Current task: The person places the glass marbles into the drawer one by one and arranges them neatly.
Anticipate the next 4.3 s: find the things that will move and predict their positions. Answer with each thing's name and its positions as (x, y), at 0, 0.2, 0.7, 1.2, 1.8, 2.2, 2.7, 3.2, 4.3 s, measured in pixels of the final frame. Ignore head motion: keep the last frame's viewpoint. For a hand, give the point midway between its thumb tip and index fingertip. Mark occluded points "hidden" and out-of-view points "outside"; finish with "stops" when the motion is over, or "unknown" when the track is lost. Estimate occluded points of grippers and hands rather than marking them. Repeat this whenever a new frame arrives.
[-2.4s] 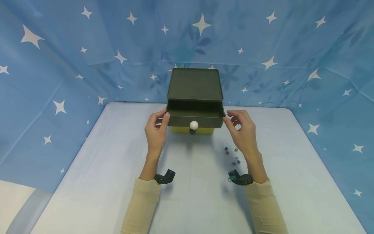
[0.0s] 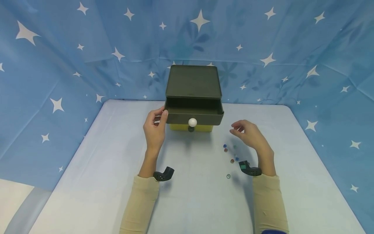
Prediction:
clear yellow-green glass marble: (234, 147) (234, 147) (234, 147) (234, 147) (234, 147) (235, 148) (234, 146) (232, 140) (231, 128)
right hand: (235, 129) (234, 132) (235, 137) (236, 142) (237, 147) (238, 148) (238, 146) (236, 141) (236, 128)

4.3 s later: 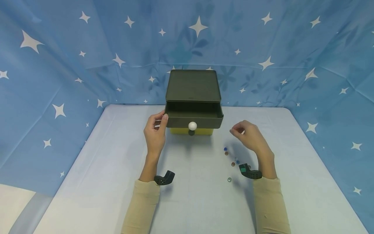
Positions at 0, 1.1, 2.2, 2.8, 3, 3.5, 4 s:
clear yellow-green glass marble: (231, 131) (225, 116) (221, 116) hidden hidden hidden hidden
right hand: (236, 131) (229, 117) (224, 116) stops

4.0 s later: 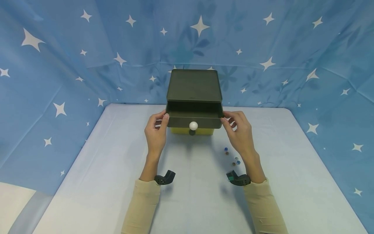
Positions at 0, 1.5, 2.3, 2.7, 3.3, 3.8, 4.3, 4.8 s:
right hand: (226, 117) (232, 122) (229, 130) (230, 135) (229, 140) (230, 143) (230, 147) (229, 149)

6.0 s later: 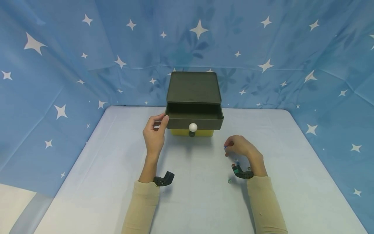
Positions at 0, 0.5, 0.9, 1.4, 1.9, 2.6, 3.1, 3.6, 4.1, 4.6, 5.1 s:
dark blue glass marble: (226, 147) (226, 144) (226, 141) (228, 135) (228, 127) (228, 120) (224, 116) (221, 116) hidden hidden hidden
right hand: (229, 149) (230, 145) (230, 141) (232, 135) (232, 128) (232, 122) (227, 118) (225, 117) (224, 117) (224, 117) (230, 118)

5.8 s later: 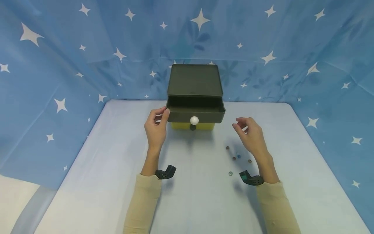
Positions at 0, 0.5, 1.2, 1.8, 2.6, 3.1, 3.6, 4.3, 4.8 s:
amber brown glass marble: (227, 148) (227, 148) (227, 148) (227, 148) (227, 140) (229, 134) (230, 131) (230, 126) (228, 125)
right hand: (238, 123) (232, 137) (231, 149) (230, 150) (231, 141) (233, 134) (233, 132) (233, 128) (230, 127)

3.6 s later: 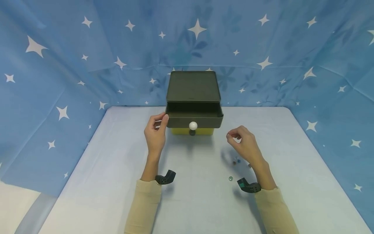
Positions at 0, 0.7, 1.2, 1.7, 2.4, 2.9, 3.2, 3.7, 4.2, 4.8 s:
amber brown glass marble: (228, 135) (228, 130) (225, 129) (223, 119) (220, 115) hidden hidden hidden hidden hidden
right hand: (232, 136) (231, 132) (228, 131) (226, 121) (224, 116) stops

